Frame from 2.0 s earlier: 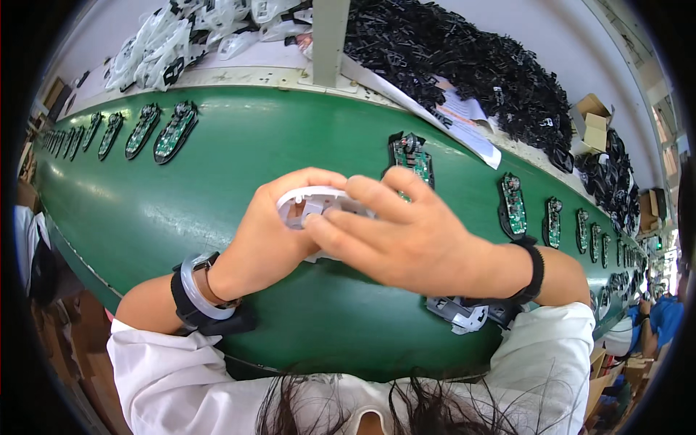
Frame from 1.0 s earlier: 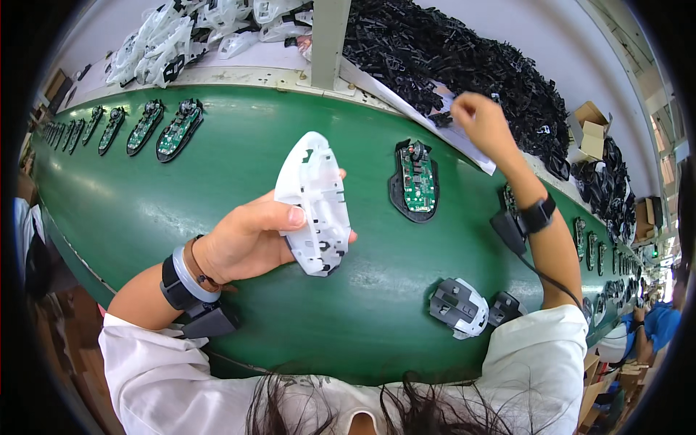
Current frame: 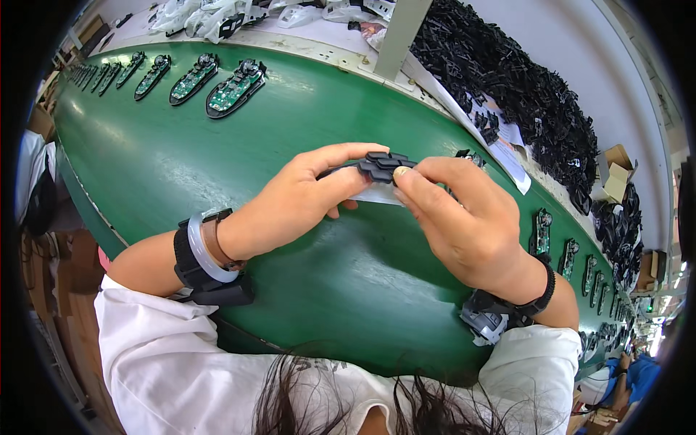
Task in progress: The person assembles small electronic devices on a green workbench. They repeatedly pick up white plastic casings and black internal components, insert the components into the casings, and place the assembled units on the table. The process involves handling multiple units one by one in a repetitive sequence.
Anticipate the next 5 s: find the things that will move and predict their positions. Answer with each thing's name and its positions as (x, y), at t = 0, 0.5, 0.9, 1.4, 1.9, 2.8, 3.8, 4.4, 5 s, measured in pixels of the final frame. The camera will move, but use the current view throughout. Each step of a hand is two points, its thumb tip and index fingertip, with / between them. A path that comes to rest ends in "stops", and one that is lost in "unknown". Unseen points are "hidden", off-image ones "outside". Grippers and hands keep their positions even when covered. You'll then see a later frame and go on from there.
white mouse shell with dark buttons: (375, 183) (378, 201) (396, 196) (383, 184) (377, 165) (365, 162) (357, 130) (388, 154) (393, 204)
black side-button piece: (385, 165) (517, 104) hidden hidden hidden hidden hidden hidden hidden
black side-button piece: hidden hidden hidden (492, 103) (384, 149) (390, 161) (367, 136) (380, 154) hidden
left hand: (365, 177)/(382, 155) (367, 182)/(383, 174) (385, 170)/(393, 171) (383, 210)/(394, 160) (387, 175)/(393, 134) (370, 183)/(379, 141) (360, 152)/(345, 83) (383, 179)/(396, 100) outside
right hand: (413, 192)/(409, 176) (516, 109)/(525, 107) (500, 128)/(500, 116) (488, 114)/(490, 98) (427, 193)/(399, 149) (402, 172)/(399, 149) (380, 158)/(371, 118) (388, 188)/(412, 119) (401, 236)/(409, 175)

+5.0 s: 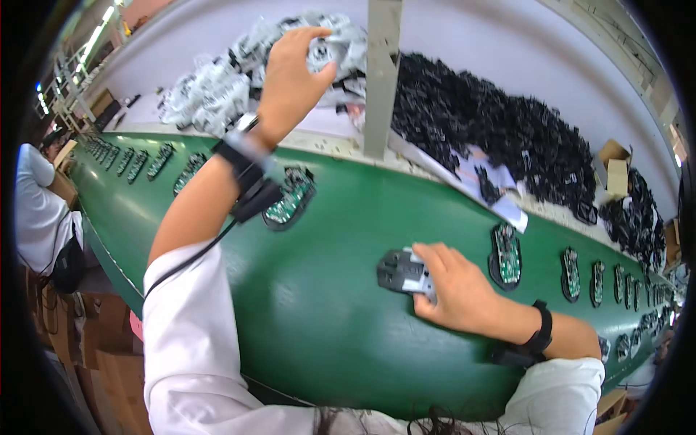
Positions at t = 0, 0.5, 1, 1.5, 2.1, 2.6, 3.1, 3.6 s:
white mouse shell with dark buttons: (411, 273) (416, 274) (425, 275) (440, 278) (459, 278) (482, 375) stops
white mouse shell with dark buttons: hidden hidden (323, 58) (337, 87) (313, 111) (316, 124) (352, 333) (335, 324)
left hand: (335, 68)/(328, 27) (343, 65)/(357, 38) (323, 102)/(340, 85) (326, 118)/(331, 94) (308, 95)/(305, 87) (279, 115)/(278, 106) (328, 337)/(334, 276) (328, 306)/(327, 295)
right hand: (422, 296)/(420, 248) (423, 300)/(422, 251) (428, 303)/(431, 251) (453, 320)/(457, 273) (464, 325)/(467, 293) (543, 204)/(546, 195) (534, 193)/(535, 179) (549, 205)/(548, 185)

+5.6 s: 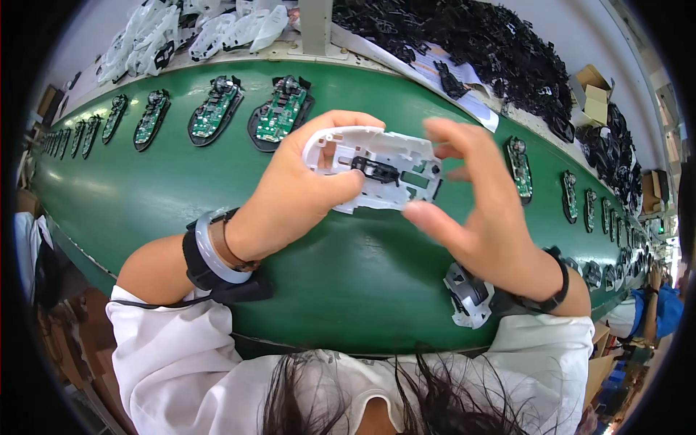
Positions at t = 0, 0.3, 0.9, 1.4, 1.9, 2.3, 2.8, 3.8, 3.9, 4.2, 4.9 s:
white mouse shell with dark buttons: (373, 169) (356, 160) (354, 173) (306, 189) (307, 160) (280, 160) (283, 157) (278, 147) (281, 144) (313, 144) (419, 336)
black plastic inner bracket: (375, 169) (369, 167) (357, 180) (305, 199) hidden hidden hidden hidden hidden hidden hidden
black side-button piece: hidden hidden hidden hidden (426, 48) (410, 84) (343, 172) (331, 171) (332, 167) (343, 171) hidden
left hand: (362, 181)/(379, 131) (360, 179)/(372, 129) (365, 189)/(374, 143) (287, 189)/(318, 164) (306, 181)/(346, 148) (295, 217)/(294, 111) (324, 199)/(320, 114) (324, 195)/(326, 96) (322, 192)/(325, 87) (334, 181)/(350, 91) (371, 266)/(435, 203)
right hand: (415, 212)/(431, 142) (383, 186)/(389, 145) (385, 222)/(376, 191) (437, 76)/(444, 61) (422, 60)/(433, 50) (410, 99)/(393, 73) (373, 170)/(344, 146) (348, 185)/(348, 105) (343, 192)/(348, 106) (337, 189)/(348, 112) (525, 107)/(508, 94)

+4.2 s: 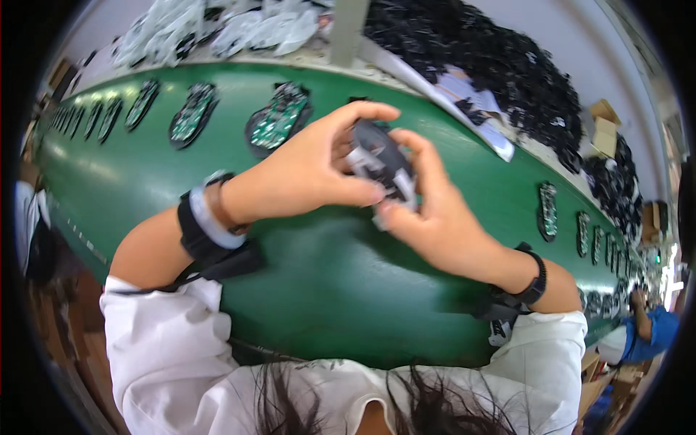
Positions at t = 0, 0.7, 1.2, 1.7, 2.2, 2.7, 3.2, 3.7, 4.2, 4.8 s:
white mouse shell with dark buttons: (383, 169) (451, 335) stops
white mouse shell with dark buttons: (298, 33) (298, 33) (300, 35) (303, 52) (403, 178) (398, 188) (392, 206) (386, 191) (372, 205) (350, 206)
black plastic inner bracket: hidden hidden (514, 139) (499, 145) (400, 189) (395, 192) (389, 202) (383, 194) (372, 199) (352, 214)
left hand: (383, 200)/(396, 117) (401, 277)/(461, 224) (294, 59)/(286, 47) (263, 98)/(269, 76) (327, 191)/(352, 181) (324, 201)/(349, 193) (360, 197)/(376, 77) (377, 190)/(397, 167) (376, 196)/(392, 187) (343, 190)/(358, 183)
right hand: (380, 206)/(392, 136) (540, 140)/(526, 127) (522, 150)/(519, 139) (512, 156)/(519, 147) (420, 204)/(433, 188) (416, 214)/(426, 199) (398, 220)/(415, 139) (389, 219)/(388, 195) (383, 227)/(383, 205) (394, 249)/(382, 217)

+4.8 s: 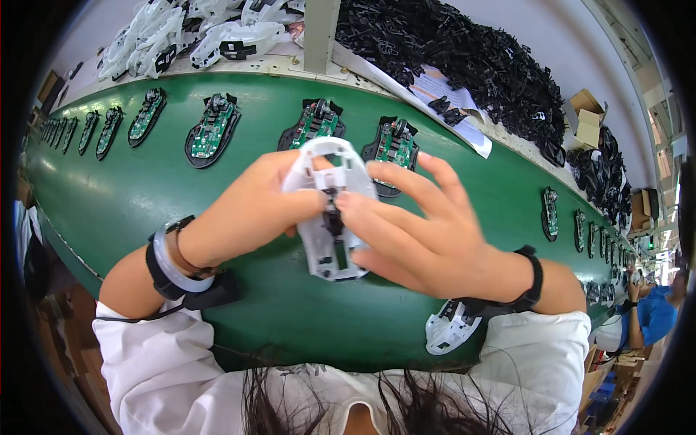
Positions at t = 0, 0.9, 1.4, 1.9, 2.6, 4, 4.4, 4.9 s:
white mouse shell with dark buttons: (331, 209) (330, 178) (337, 167) (304, 150) (300, 166) (370, 277) (397, 335) (397, 335)
black side-button piece: hidden (441, 111) (472, 110) (335, 168) (319, 170) (338, 280) hidden hidden
left hand: (324, 195)/(338, 188) (308, 180)/(329, 183) (292, 182)/(300, 126) (327, 172)/(334, 154) (319, 176)/(337, 173) (344, 283)/(360, 273) (359, 287)/(374, 244) (234, 59)/(236, 37)
right hand: (371, 244)/(358, 217) (451, 108)/(457, 106) (481, 105)/(480, 112) (353, 213)/(357, 209) (355, 227)/(349, 209) (396, 271)/(394, 217) (487, 115)/(489, 105) (500, 113)/(501, 110)

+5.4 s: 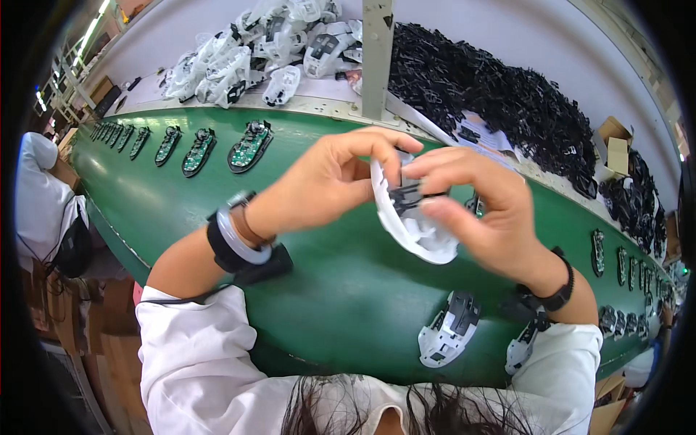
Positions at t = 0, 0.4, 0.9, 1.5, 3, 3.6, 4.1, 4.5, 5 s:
white mouse shell with dark buttons: (413, 212) (412, 204) (411, 205) (404, 209) (402, 215) (382, 235) (378, 203) (416, 186) (393, 200)
black plastic inner bracket: (409, 197) (411, 183) (411, 202) (402, 210) (400, 215) (384, 231) hidden hidden hidden
black side-button piece: hidden hidden hidden hidden hidden hidden (491, 158) (403, 209) (396, 196)
left hand: (390, 192)/(391, 179) (391, 178)/(424, 176) (403, 213)/(414, 167) (395, 219)/(410, 183) (394, 220)/(408, 184) (381, 219)/(404, 187) (382, 253)/(390, 172) (394, 221)/(402, 162) (401, 233)/(406, 187)
right hand: (426, 207)/(429, 189) (425, 196)/(430, 183) (428, 213)/(437, 200) (423, 241)/(421, 208) (449, 214)/(460, 157) (424, 281)/(416, 244) (492, 168)/(492, 156) (430, 226)/(421, 206) (407, 220)/(397, 184)

